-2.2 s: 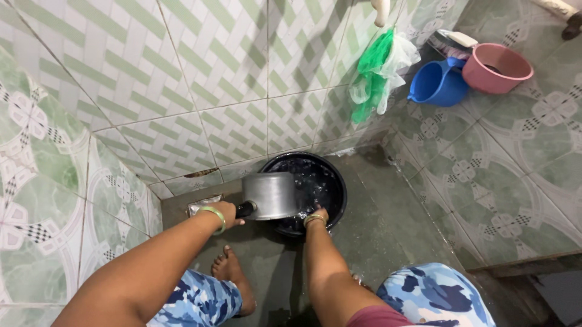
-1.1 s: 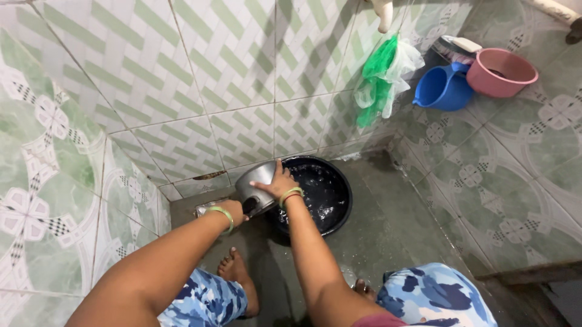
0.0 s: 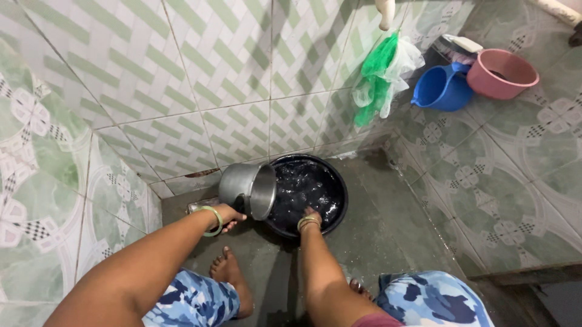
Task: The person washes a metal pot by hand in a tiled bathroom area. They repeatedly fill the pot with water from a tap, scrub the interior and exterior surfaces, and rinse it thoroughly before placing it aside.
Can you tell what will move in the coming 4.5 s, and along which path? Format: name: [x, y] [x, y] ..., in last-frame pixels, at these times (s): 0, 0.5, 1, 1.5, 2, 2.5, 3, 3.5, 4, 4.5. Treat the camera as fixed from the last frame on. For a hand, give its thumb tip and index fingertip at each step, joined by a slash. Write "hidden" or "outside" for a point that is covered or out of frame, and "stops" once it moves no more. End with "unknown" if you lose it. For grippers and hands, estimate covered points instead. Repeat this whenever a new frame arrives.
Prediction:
metal pot with black handle: [247, 190] [250, 186] [250, 183] [253, 193] [251, 192] [251, 193] [250, 194] [248, 191] [271, 181] [298, 183]
left hand: [245, 219]/[235, 223] [229, 220]/[222, 209] [234, 216]/[222, 210] [235, 217]/[223, 210] [235, 217]/[224, 210] [236, 219]/[224, 212] [236, 219]/[223, 213] [234, 217]/[222, 210] [244, 204]/[236, 195] [242, 201]/[242, 187]
right hand: [318, 198]/[304, 194] [265, 191]/[250, 192] [272, 181]/[251, 178] [302, 199]/[293, 196] [320, 201]/[313, 201] [300, 180]/[293, 178] [315, 199]/[310, 197] [276, 157]/[266, 161] [287, 192]/[282, 191] [287, 172]/[289, 166]

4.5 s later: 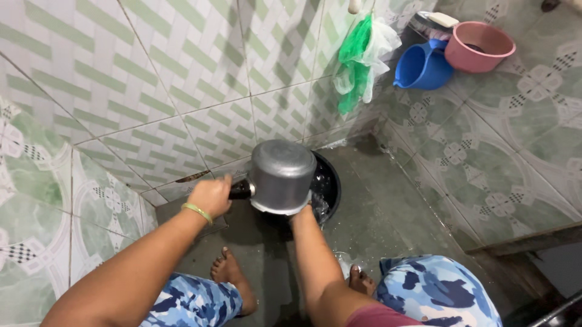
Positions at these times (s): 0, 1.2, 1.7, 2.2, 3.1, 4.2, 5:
metal pot with black handle: [282, 176] [248, 192] [244, 200] [249, 197] [242, 202] [248, 200] [247, 200]
left hand: [228, 199]/[226, 185] [206, 212]/[206, 208] [207, 214]/[206, 209] [207, 217]/[206, 212] [206, 218]/[205, 212] [207, 222]/[205, 215] [207, 224]/[205, 216]
right hand: [272, 166]/[274, 160] [279, 157]/[267, 154] [231, 173]/[236, 163] [282, 174]/[280, 180] [248, 157]/[241, 165] [286, 164]/[282, 166] [300, 186]/[295, 187]

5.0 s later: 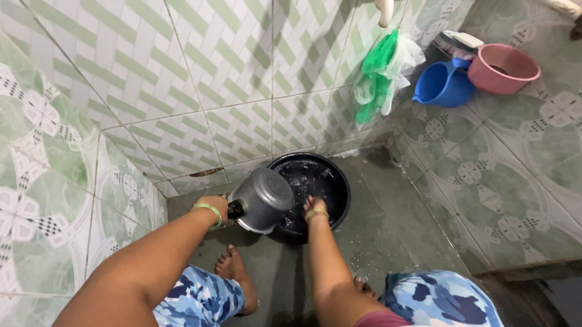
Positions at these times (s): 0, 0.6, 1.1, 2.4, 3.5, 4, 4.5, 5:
metal pot with black handle: [262, 200] [262, 199] [259, 203] [265, 202] [265, 200] [267, 200] [263, 185] [245, 189]
left hand: [221, 219]/[219, 211] [224, 224]/[221, 213] [227, 223]/[223, 212] [229, 224]/[223, 213] [230, 220]/[224, 213] [230, 220]/[224, 210] [244, 203]/[226, 196] [235, 204]/[220, 201]
right hand: [314, 191]/[309, 191] [295, 165]/[284, 166] [254, 173]/[257, 163] [310, 166]/[302, 164] [292, 174]/[285, 182] [295, 189]/[283, 200] [305, 170]/[294, 177] [325, 197]/[326, 191]

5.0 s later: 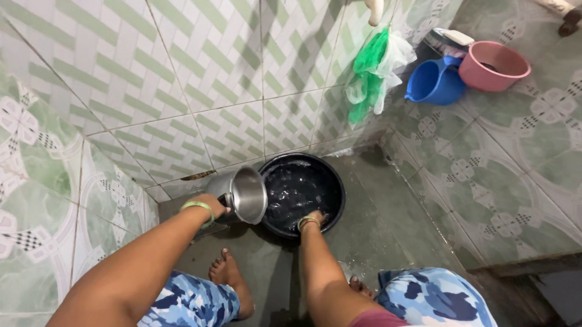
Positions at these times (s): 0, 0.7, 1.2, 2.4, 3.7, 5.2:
metal pot with black handle: [238, 194] [240, 197] [237, 198] [366, 163] [346, 204] [318, 197]
left hand: [229, 210]/[213, 208] [231, 213]/[215, 208] [229, 214]/[215, 209] [334, 195]/[317, 181] [303, 197]/[316, 204] [307, 211]/[309, 210]
right hand: [320, 199]/[321, 193] [312, 199]/[309, 200] [268, 181]/[261, 180] [396, 158]/[410, 150] [346, 225]/[356, 206] [340, 209]/[343, 176]

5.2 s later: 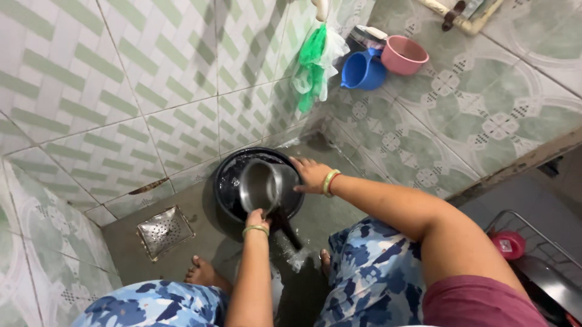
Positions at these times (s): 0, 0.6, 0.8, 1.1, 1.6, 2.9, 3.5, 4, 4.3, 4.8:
metal pot with black handle: [269, 189] [267, 188] [270, 189] [269, 189] [268, 185] [263, 194] [261, 191] [262, 174] [260, 172] [268, 175]
left hand: [261, 204]/[262, 203] [261, 199]/[270, 202] [252, 203]/[267, 204] [249, 205]/[267, 211] [251, 202]/[265, 205] [236, 190]/[242, 188] [235, 193]/[239, 188] [233, 189]/[245, 182] [224, 190]/[245, 180] [230, 187]/[250, 181]
right hand: [296, 193]/[293, 163] [289, 202]/[298, 203] [291, 197]/[293, 191] [286, 196]/[287, 192] [277, 197]/[282, 203] [305, 206]/[306, 203] [296, 207]/[293, 214] [298, 198]/[297, 189] [302, 193]/[296, 181] [308, 191]/[304, 184]

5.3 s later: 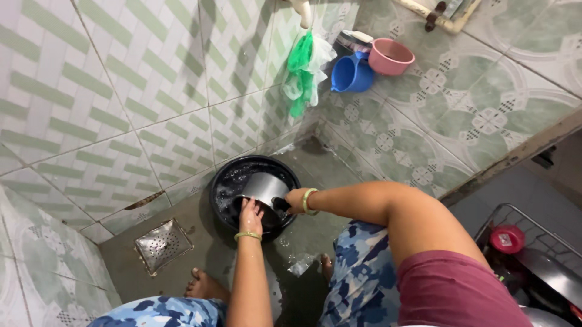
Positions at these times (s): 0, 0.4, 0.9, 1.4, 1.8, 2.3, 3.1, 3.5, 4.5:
metal pot with black handle: [264, 194] [251, 200] [252, 197] [270, 197] [258, 189] [232, 206] [218, 207] [215, 207] [220, 208]
left hand: [253, 196]/[249, 192] [274, 211]/[262, 188] [272, 216]/[262, 202] [218, 199]/[235, 196] [204, 197]/[220, 191] [227, 173]/[215, 184] [216, 180]/[211, 188] [213, 185]/[211, 186] [213, 196]/[217, 188]
right hand: [290, 213]/[292, 209] [278, 206]/[274, 195] [294, 203]/[286, 189] [325, 204]/[318, 191] [336, 198]/[330, 186] [284, 168]/[280, 160] [262, 202]/[258, 202] [237, 154]/[235, 156] [263, 191]/[258, 194]

